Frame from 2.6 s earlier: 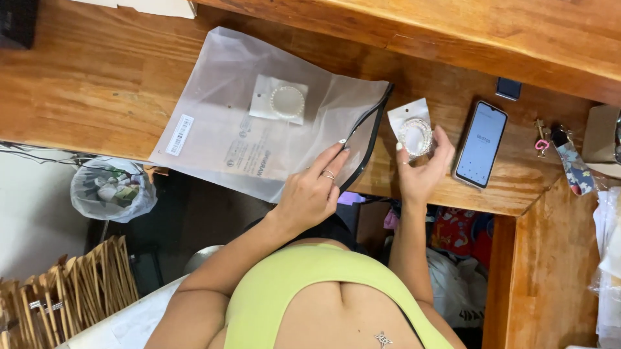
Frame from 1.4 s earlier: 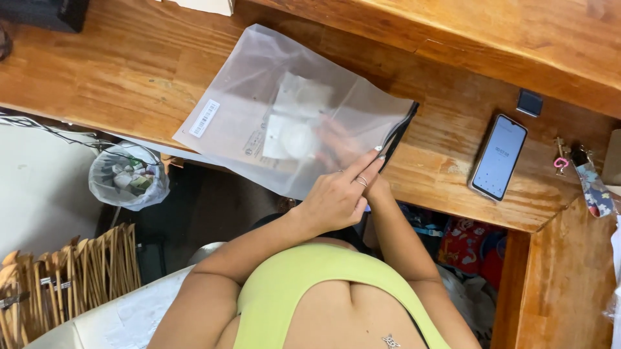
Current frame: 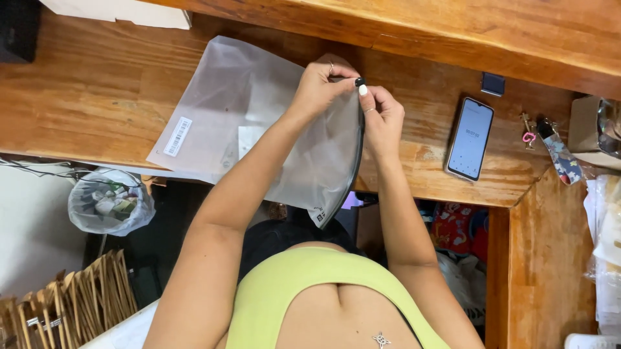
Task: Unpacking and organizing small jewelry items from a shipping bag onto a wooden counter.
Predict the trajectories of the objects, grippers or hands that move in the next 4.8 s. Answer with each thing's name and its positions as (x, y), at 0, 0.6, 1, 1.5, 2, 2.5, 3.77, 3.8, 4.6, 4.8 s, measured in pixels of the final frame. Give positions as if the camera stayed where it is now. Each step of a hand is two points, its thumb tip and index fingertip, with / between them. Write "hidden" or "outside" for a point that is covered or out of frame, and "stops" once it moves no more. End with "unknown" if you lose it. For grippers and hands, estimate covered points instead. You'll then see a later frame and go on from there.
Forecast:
left hand: (359, 82)/(359, 80) (351, 58)/(347, 49) (352, 89)/(342, 50) (344, 234)/(320, 218) (331, 214)/(320, 214) (321, 212)/(318, 215) (310, 209)/(296, 214) (310, 208)/(296, 213) (330, 185)/(332, 159) (313, 175)/(327, 164)
right hand: (362, 89)/(357, 98) (344, 200)/(347, 208) (343, 205)/(344, 197) (341, 202)/(336, 202) (340, 216)/(330, 205) (332, 216)/(330, 214) (387, 130)/(396, 121) (387, 134)/(393, 129) (344, 172)/(351, 173) (360, 169)/(376, 162)

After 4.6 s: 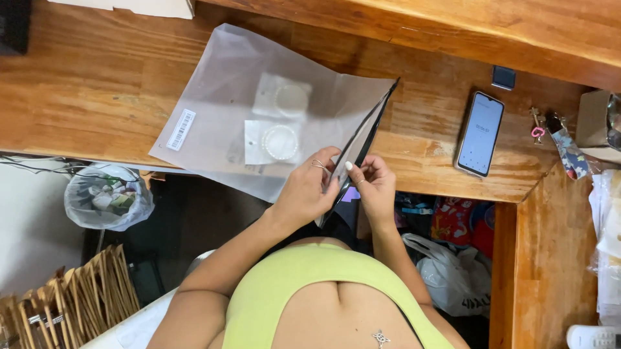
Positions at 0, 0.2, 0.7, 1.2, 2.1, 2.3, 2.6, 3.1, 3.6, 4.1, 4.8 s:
frosted plastic zip bag: (272, 114) (276, 116) (273, 116) (266, 117) (265, 110) (269, 110) (275, 111) (275, 113) (267, 117) (263, 114) (252, 110)
packaged pearl bracelet: (274, 142) (274, 142) (269, 145) (268, 139) (397, 146) (414, 120) (397, 105) stops
packaged pearl bracelet: (284, 98) (284, 98) (284, 98) (284, 98) (284, 98) (284, 98) (284, 98) (284, 98) (271, 88) (296, 127) (434, 105)
left hand: (335, 179)/(338, 152) (319, 169)/(334, 158) (353, 186)/(371, 157) (338, 172)/(349, 140) (305, 159)/(324, 132) (316, 164)/(334, 135) (327, 167)/(345, 138) (337, 176)/(360, 143) (337, 181)/(364, 151) (328, 172)/(351, 137) (310, 168)/(333, 137)
right hand: (348, 165)/(355, 166) (365, 162)/(381, 155) (303, 156)/(282, 142) (286, 163)/(281, 134) (406, 143)/(417, 107) (418, 136)/(442, 107) (405, 120)/(423, 104) (355, 149)/(355, 148) (298, 123)/(292, 93) (315, 151)/(306, 128) (445, 125)/(437, 108)

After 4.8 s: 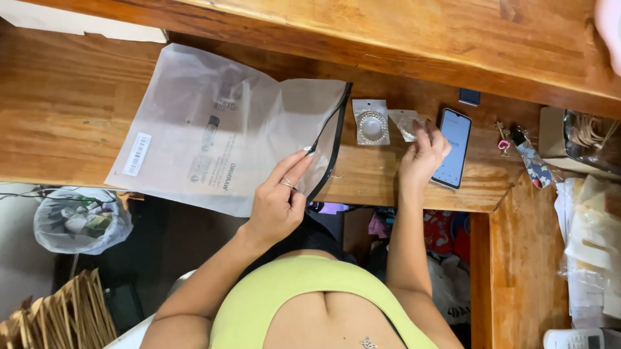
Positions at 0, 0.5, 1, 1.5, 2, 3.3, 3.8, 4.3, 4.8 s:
frosted plastic zip bag: (231, 134) (232, 134) (236, 132) (235, 132) (234, 129) (249, 136) stops
packaged pearl bracelet: (371, 123) (371, 123) (361, 131) (367, 130) (375, 151) (250, 113) stops
packaged pearl bracelet: (408, 124) (403, 124) (405, 122) (405, 122) (405, 122) (405, 122) (405, 118) (408, 119) (355, 171)
left hand: (291, 188)/(312, 158) (297, 183)/(319, 161) (301, 180)/(320, 167) (303, 179)/(321, 164) (309, 185)/(323, 159) (314, 200)/(339, 177) (313, 194)/(336, 171) (315, 191)/(337, 168) (317, 194)/(340, 167)
right hand: (421, 141)/(413, 125) (412, 146)/(411, 130) (346, 145)/(370, 128) (349, 145)/(383, 123) (382, 168)/(413, 146) (330, 144)/(328, 135) (395, 130)/(431, 114) (401, 133)/(432, 120) (363, 176)/(378, 146)

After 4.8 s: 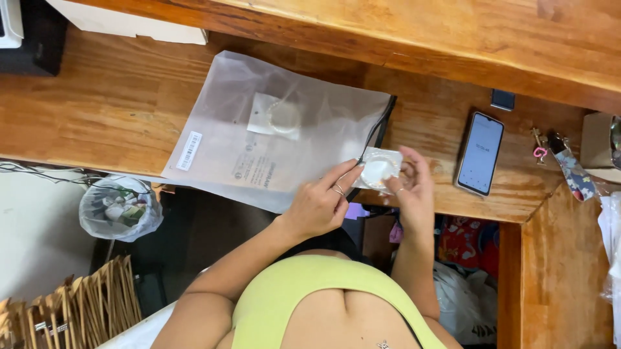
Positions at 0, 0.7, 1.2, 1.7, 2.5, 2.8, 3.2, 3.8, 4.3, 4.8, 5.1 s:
packaged pearl bracelet: (378, 170) (277, 142) stops
left hand: (339, 193)/(363, 167) (344, 199)/(371, 180) (343, 197)/(366, 189) (362, 116)/(372, 101) (365, 74)/(369, 75) (364, 76)/(368, 72) (368, 139)/(362, 103) (338, 224)/(322, 228) (325, 227)/(328, 223) (327, 229)/(323, 229) (322, 233)/(315, 235)
right hand: (386, 178)/(403, 149) (315, 153)/(320, 121) (403, 138)/(407, 133) (381, 122)/(385, 114) (357, 165)/(360, 176) (345, 207)/(353, 219) (342, 203)/(347, 200) (349, 217)/(336, 211) (340, 221)/(333, 216) (373, 161)/(371, 158) (385, 144)/(383, 138)

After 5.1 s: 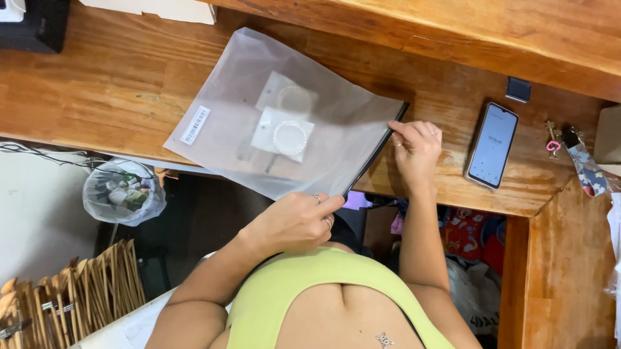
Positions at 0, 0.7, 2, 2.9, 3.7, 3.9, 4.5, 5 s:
packaged pearl bracelet: (284, 136) (284, 136) (284, 136) (309, 136) (429, 124) (417, 100) (407, 91) (407, 91)
left hand: (326, 221)/(319, 223) (336, 216)/(324, 220) (350, 183)/(370, 160) (336, 180)/(358, 157) (325, 181)/(345, 152) (330, 185)/(351, 156) (342, 188)/(363, 157) (341, 192)/(364, 162)
right hand: (393, 133)/(391, 126) (381, 152)/(397, 132) (352, 160)/(351, 159) (328, 154)/(320, 135) (439, 136)/(459, 128) (422, 108)/(444, 103) (346, 142)/(349, 143) (293, 131)/(291, 105)

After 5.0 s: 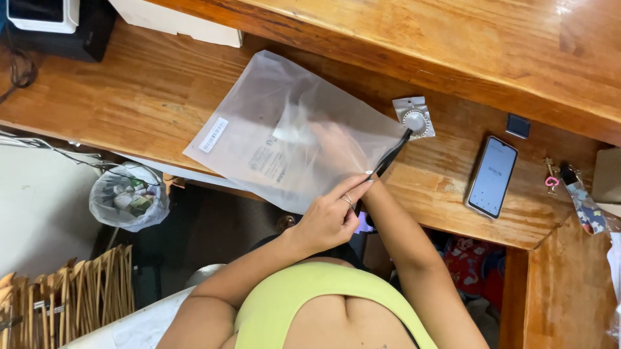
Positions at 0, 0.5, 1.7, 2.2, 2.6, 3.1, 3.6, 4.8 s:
packaged pearl bracelet: (299, 124) (417, 164) (447, 158) stops
packaged pearl bracelet: (414, 118) (414, 118) (410, 125) (406, 130) (403, 133) (431, 165) (330, 157) (293, 149)
left hand: (350, 209)/(373, 182) (334, 198)/(355, 165) (336, 202)/(361, 176) (342, 201)/(368, 177) (343, 193)/(363, 172) (343, 193)/(363, 171) (358, 199)/(384, 178) (352, 198)/(369, 178)
right hand: (306, 150)/(306, 126) (435, 182)/(423, 164) (387, 157)/(412, 132) (399, 163)/(421, 139) (385, 153)/(400, 128) (441, 191)/(440, 178) (358, 179)/(355, 178) (413, 171)/(449, 153)

